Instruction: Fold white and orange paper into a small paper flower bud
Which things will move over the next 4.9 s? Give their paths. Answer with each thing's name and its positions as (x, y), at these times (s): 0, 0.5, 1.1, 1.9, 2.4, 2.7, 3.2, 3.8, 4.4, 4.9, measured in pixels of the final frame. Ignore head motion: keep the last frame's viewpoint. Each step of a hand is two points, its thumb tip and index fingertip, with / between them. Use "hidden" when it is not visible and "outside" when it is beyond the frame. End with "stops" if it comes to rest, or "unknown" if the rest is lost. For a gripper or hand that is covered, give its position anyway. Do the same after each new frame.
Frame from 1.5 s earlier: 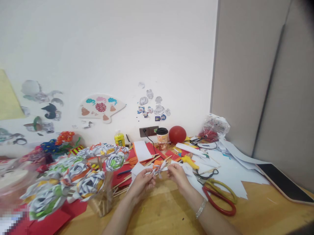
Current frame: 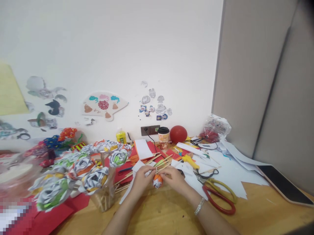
white and orange paper flower bud: (158, 180) (159, 185) (162, 194) (161, 193) (158, 181) (158, 176) (157, 176) (158, 177) (159, 180) (156, 175)
left hand: (156, 171)/(156, 170) (158, 177)/(157, 176) (160, 187)/(158, 184) (158, 187)/(159, 186) (155, 170)/(159, 173) (156, 167)/(161, 173) (155, 165)/(158, 170) (156, 167)/(158, 174) (159, 170)/(159, 176) (154, 166)/(157, 167)
right hand: (161, 175)/(157, 175) (160, 177)/(156, 172) (159, 185)/(160, 183) (160, 186)/(159, 185) (160, 174)/(160, 173) (162, 170)/(159, 169) (160, 172)/(158, 168) (163, 170)/(160, 170) (163, 173)/(162, 175) (162, 173)/(156, 169)

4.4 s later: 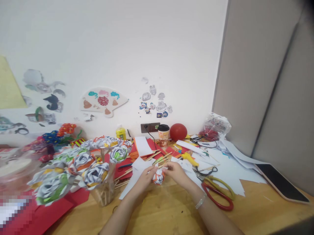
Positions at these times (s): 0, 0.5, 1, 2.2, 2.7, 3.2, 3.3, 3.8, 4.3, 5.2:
white and orange paper flower bud: (158, 176) (156, 172) (154, 171) (157, 183) (159, 176) (158, 178) (157, 177) (157, 175) (156, 180) (157, 183)
left hand: (158, 167)/(159, 173) (154, 163)/(157, 164) (154, 162)/(156, 163) (158, 168)/(158, 171) (158, 168)/(156, 168) (158, 168)/(156, 171) (157, 167)/(155, 170) (155, 167)/(154, 166) (156, 169)/(153, 170) (157, 173)/(154, 173)
right hand: (162, 170)/(161, 172) (162, 170)/(156, 166) (158, 173)/(154, 166) (158, 173)/(157, 175) (162, 167)/(162, 168) (159, 172)/(156, 171) (157, 175)/(156, 172) (158, 175)/(157, 167) (156, 177)/(155, 175) (156, 178)/(154, 180)

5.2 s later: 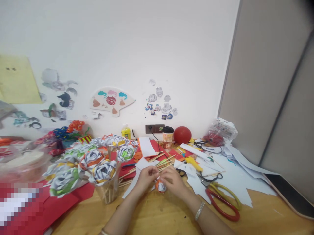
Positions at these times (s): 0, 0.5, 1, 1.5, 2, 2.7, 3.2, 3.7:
white and orange paper flower bud: (161, 185) (161, 180) (161, 180) (161, 182) (164, 188) (162, 181) (160, 178) (158, 174)
left hand: (161, 174)/(158, 174) (161, 171)/(157, 171) (162, 172)/(162, 171) (163, 172)/(160, 173) (164, 179)/(161, 178) (162, 172)/(161, 173) (160, 165)/(164, 175) unknown
right hand: (160, 179)/(158, 181) (163, 173)/(163, 170) (164, 173)/(162, 170) (162, 174)/(164, 174) (161, 179)/(163, 177) (164, 173)/(165, 173) (164, 171)/(164, 172) (163, 175)/(158, 169)

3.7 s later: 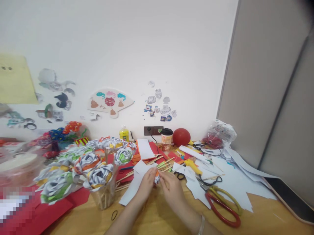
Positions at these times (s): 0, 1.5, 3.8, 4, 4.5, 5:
white and orange paper flower bud: (157, 178) (156, 175) (160, 183) (161, 184) (163, 184) (162, 199)
right hand: (162, 179)/(156, 172) (164, 178)/(157, 174) (163, 174)/(165, 173) (162, 175)/(165, 176) (163, 175)/(167, 176) (161, 191)/(163, 190)

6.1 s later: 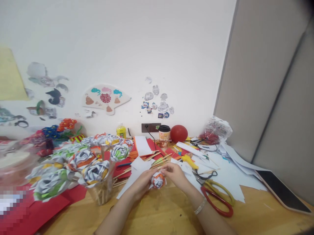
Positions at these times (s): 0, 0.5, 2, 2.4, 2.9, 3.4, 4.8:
white and orange paper flower bud: (158, 180) (156, 176) (153, 171) (154, 171) (154, 170) (152, 169) (151, 167)
left hand: (159, 168)/(163, 175) (155, 164)/(155, 172) (157, 171)/(158, 165) (160, 171)/(159, 167) (159, 168)/(158, 166) (157, 167)/(158, 168) (157, 165)/(154, 165)
right hand: (161, 171)/(160, 170) (160, 170)/(161, 173) (163, 165)/(157, 168) (160, 168)/(160, 171) (161, 172)/(156, 170) (159, 172)/(154, 171) (155, 171)/(153, 180)

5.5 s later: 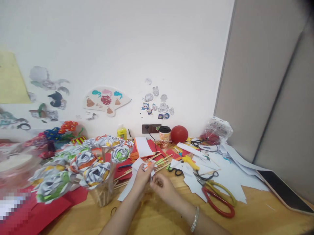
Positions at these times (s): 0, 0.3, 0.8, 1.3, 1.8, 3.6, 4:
white and orange paper flower bud: (149, 168) (153, 168) (152, 168) (156, 168) (156, 169) (157, 179) (157, 180)
left hand: (154, 161)/(152, 164) (159, 166)/(155, 162) (156, 169)/(154, 159) (158, 167)/(155, 161) (160, 168)/(157, 163) (154, 165)/(161, 171) unknown
right hand: (151, 184)/(154, 185) (155, 174)/(156, 180) (158, 177)/(159, 181) (163, 166)/(162, 167) (162, 170)/(161, 167) (162, 171)/(163, 172) (162, 174)/(157, 177)

